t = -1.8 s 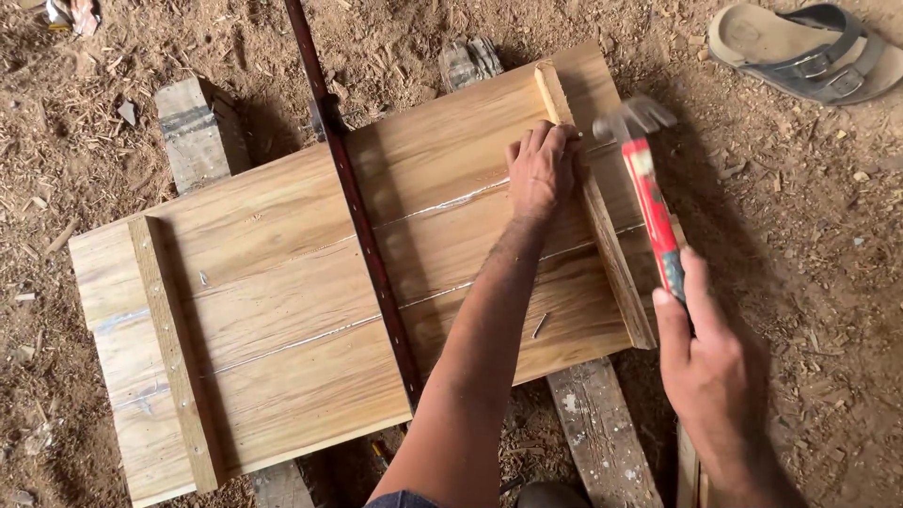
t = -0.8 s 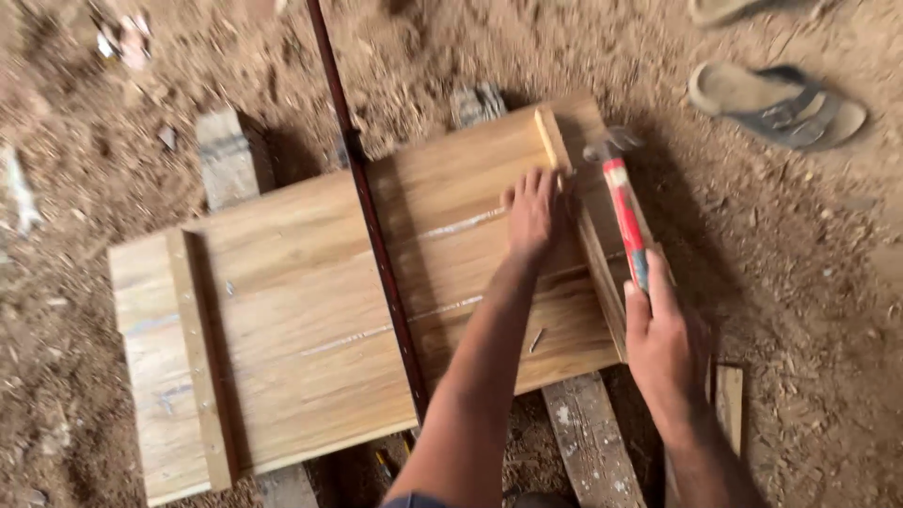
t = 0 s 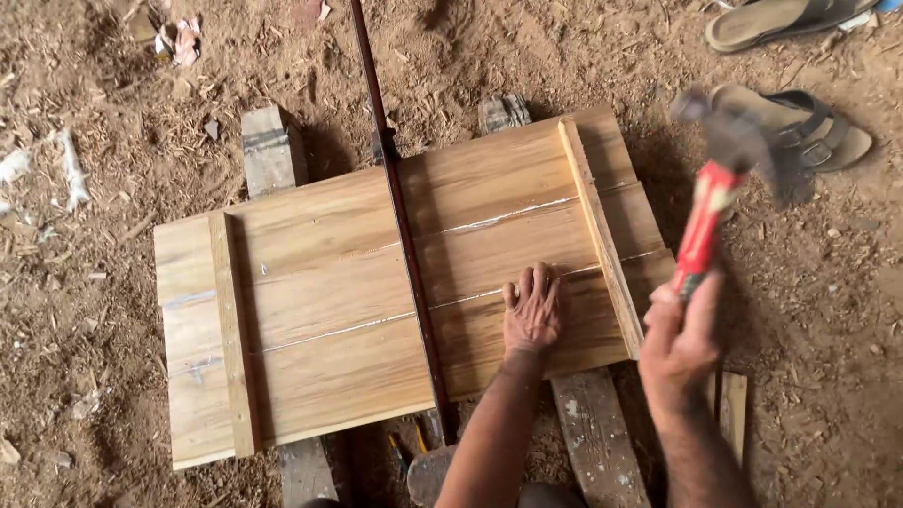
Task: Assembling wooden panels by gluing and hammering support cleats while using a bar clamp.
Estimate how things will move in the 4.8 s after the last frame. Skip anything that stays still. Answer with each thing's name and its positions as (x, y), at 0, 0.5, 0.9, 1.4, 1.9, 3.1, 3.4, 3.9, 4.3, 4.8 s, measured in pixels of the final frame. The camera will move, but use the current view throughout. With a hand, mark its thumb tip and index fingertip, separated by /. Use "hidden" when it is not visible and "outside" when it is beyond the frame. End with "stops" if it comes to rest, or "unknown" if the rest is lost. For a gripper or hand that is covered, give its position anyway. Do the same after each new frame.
red-handled claw hammer: (701, 233) (623, 240) (627, 230) (663, 206) (698, 216) (624, 233) (629, 231) (661, 216) (638, 257) (703, 280)
right hand: (661, 276)/(679, 243) (642, 288)/(662, 255) (646, 272)/(659, 250) (658, 267)/(672, 239) (664, 268)/(680, 239) (649, 271)/(662, 253) (648, 265)/(665, 241) (653, 284)/(665, 266) (649, 302)/(664, 285) (686, 342)/(699, 320)

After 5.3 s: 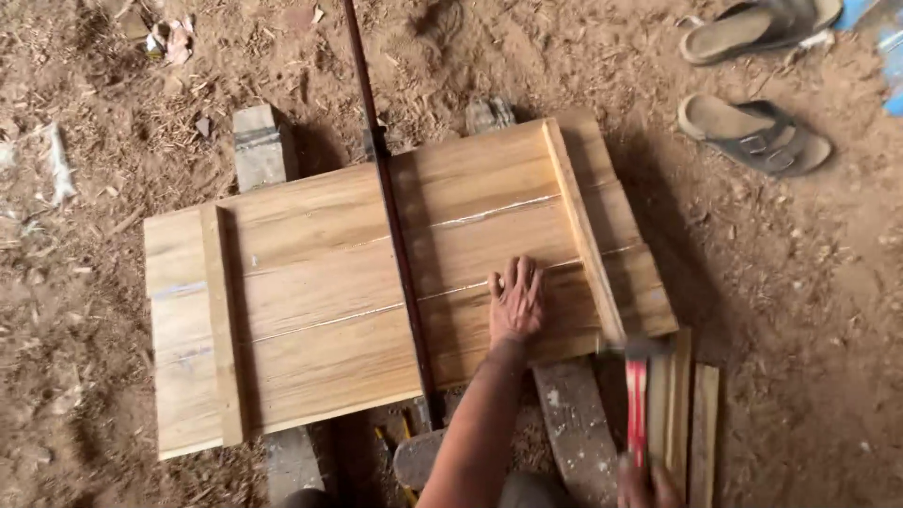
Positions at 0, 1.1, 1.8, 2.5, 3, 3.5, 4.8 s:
red-handled claw hammer: (636, 416) (608, 215) (602, 226) (609, 394) (613, 506) stops
long narrow wooden strip: (680, 416) (680, 416) (680, 416) (680, 416) (680, 416) (680, 416) (727, 447)
left hand: (542, 289)/(537, 263) (545, 293)/(542, 264) (551, 287)/(542, 264) (551, 298)/(549, 276) (409, 455)/(396, 455) (459, 462)/(450, 467) (453, 463)/(449, 446)
right hand: (634, 437)/(629, 430) (623, 281)/(635, 262) (618, 275)/(629, 258) unknown

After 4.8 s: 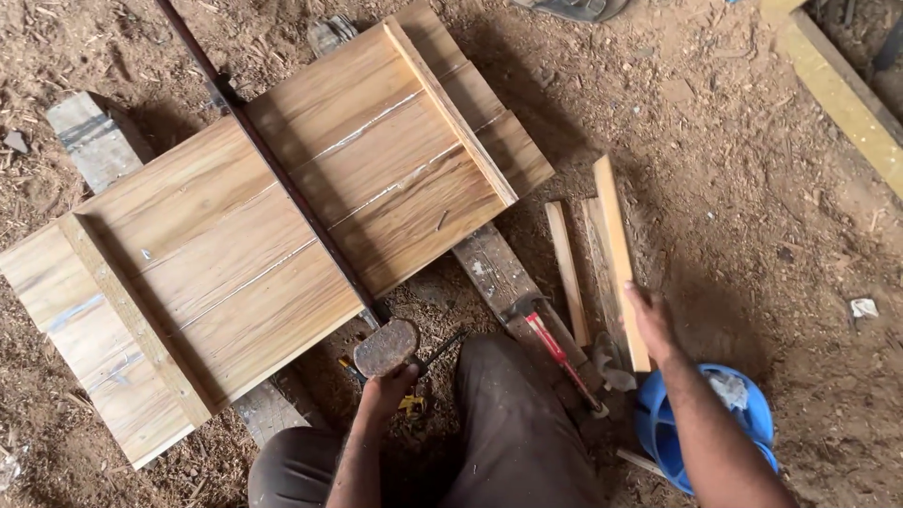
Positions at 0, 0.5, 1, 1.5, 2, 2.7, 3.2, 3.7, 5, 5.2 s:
long narrow wooden strip: (621, 262) (618, 235) stops
short wooden cleat with bark edge: (567, 272) (569, 264) (556, 274) (272, 241) (265, 213) (292, 213) stops
left hand: (415, 368)/(408, 358) (416, 370)/(407, 358) (378, 360)/(373, 374) (236, 294)/(245, 291) (302, 288)/(299, 280) (320, 293)/(320, 284) (294, 311)/(295, 300) (249, 410)/(236, 396) (256, 483)/(240, 459) (258, 470)/(245, 445)
right hand: (631, 286)/(626, 290) (570, 301)/(584, 287) (556, 305)/(561, 292) (288, 255)/(297, 243) (268, 236)/(269, 206) (414, 254)/(412, 242) (770, 468)/(771, 468) (676, 400)/(667, 389) (663, 398)/(661, 388) (672, 389)/(675, 382)

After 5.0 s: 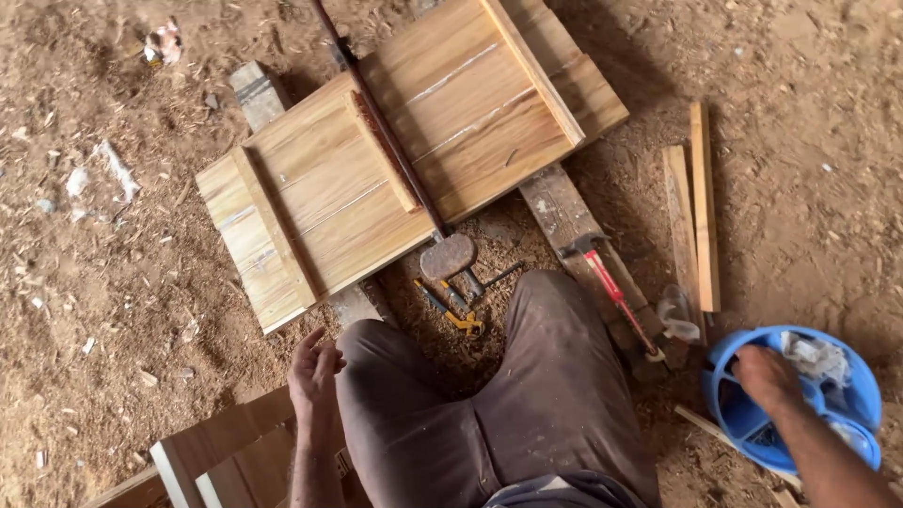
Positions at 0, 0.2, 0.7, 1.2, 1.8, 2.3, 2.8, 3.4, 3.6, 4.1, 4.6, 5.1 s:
red-handled claw hammer: (612, 291) (612, 291) (612, 291) (612, 291) (618, 286) (622, 282) (528, 225) (390, 180) (390, 184) (415, 187) (392, 178) (363, 169)
short wooden cleat with bark edge: (384, 151) (384, 151) (384, 151) (384, 151) (384, 151) (384, 151) (372, 151) (357, 149) stops
small bunch of nails: hidden hidden (560, 162) (497, 138) stops
single steel nail: hidden hidden hidden hidden (397, 200) (370, 176) (382, 179) (379, 179) (383, 179) hidden hidden hidden
left hand: (331, 343)/(323, 328) (334, 335)/(328, 319) (376, 249)/(375, 236) (368, 184)/(372, 175) (400, 192)/(407, 189) (372, 180)/(369, 178) (384, 184)/(381, 178) (381, 185)/(376, 177) (383, 183)/(378, 175) (399, 201)/(362, 152) (401, 205)/(373, 154) (403, 204)/(370, 152)
right hand: (739, 371)/(740, 361) (751, 360)/(756, 354) (568, 170)/(567, 168) (510, 122)/(513, 119) (463, 209)/(466, 203) (636, 286)/(639, 275) (551, 258)/(556, 234) (427, 214)/(425, 190) (437, 213)/(437, 189) (454, 218)/(460, 194) (435, 211)/(440, 186) (408, 201)/(402, 175)

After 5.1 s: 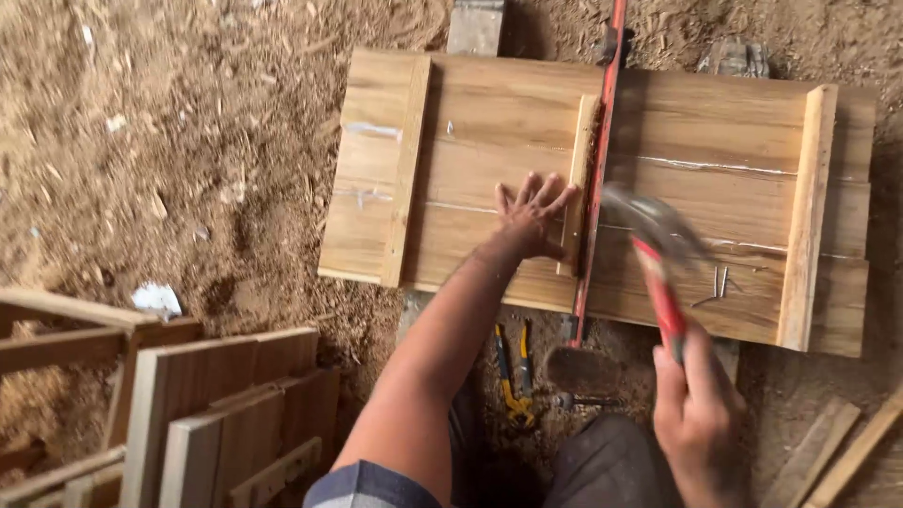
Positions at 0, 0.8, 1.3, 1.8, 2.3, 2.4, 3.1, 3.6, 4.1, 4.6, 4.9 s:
red-handled claw hammer: (666, 303) (693, 326) (617, 293) (644, 273) (697, 339) (610, 288) (609, 287) (639, 279) (702, 385) (723, 391) (705, 381)
left hand: (568, 267)/(575, 187) (567, 274)/(575, 191) (567, 273)/(575, 192) (568, 274)/(578, 192) (567, 270)/(574, 188) (564, 268)/(573, 186) (565, 271)/(573, 190) (565, 268)/(574, 185) (597, 259)/(609, 211) (675, 286)/(667, 265) (672, 283)/(669, 275)
right hand: (652, 346)/(669, 313) (650, 350)/(667, 320) (652, 340)/(666, 307) (652, 335)/(668, 306) (650, 339)/(661, 318) (639, 327)/(650, 308) (641, 340)/(655, 318) (639, 333)/(656, 314) (660, 421)/(655, 411) (679, 426)/(670, 420) (668, 419)/(663, 411)

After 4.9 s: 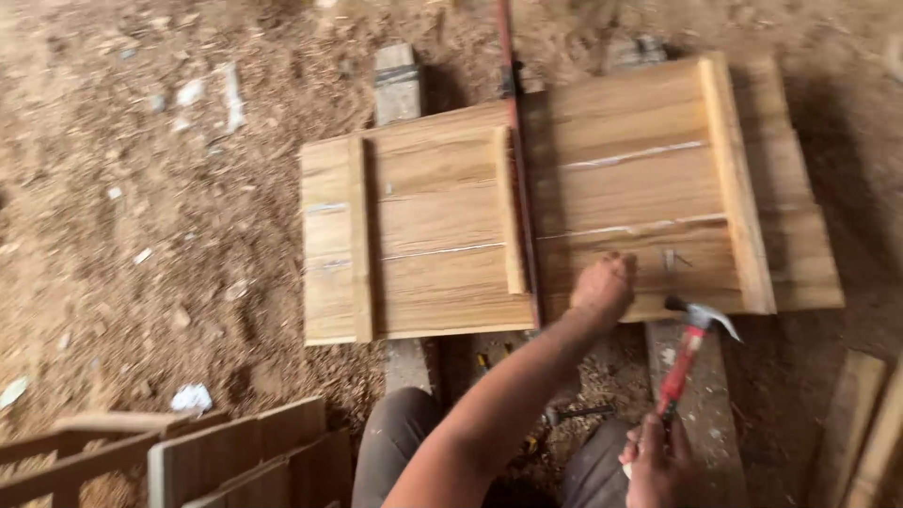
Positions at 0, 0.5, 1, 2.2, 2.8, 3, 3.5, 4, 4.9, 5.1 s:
red-handled claw hammer: (677, 371) (671, 365) (675, 363) (526, 223) (521, 233) (518, 200) (548, 250) (503, 230) (514, 248) (560, 267)
single steel nail: hidden (656, 239) (491, 179) hidden hidden hidden hidden hidden hidden hidden
left hand: (628, 279)/(625, 271) (637, 264)/(664, 247) (502, 196)/(506, 182) (492, 264)/(498, 236) (494, 267)/(500, 245) (492, 270)/(500, 244) (491, 272)/(500, 243) (490, 266)/(498, 240) (488, 266)/(497, 240) (493, 261)/(498, 238)
right hand: (650, 418)/(647, 410) (647, 411)/(640, 404) (643, 415)/(645, 408) (545, 268)/(556, 238) (529, 274)/(539, 256) (525, 264)/(536, 239) (521, 273)/(528, 253) (524, 270)/(535, 250) (526, 281)/(544, 260) (565, 324)/(573, 308)

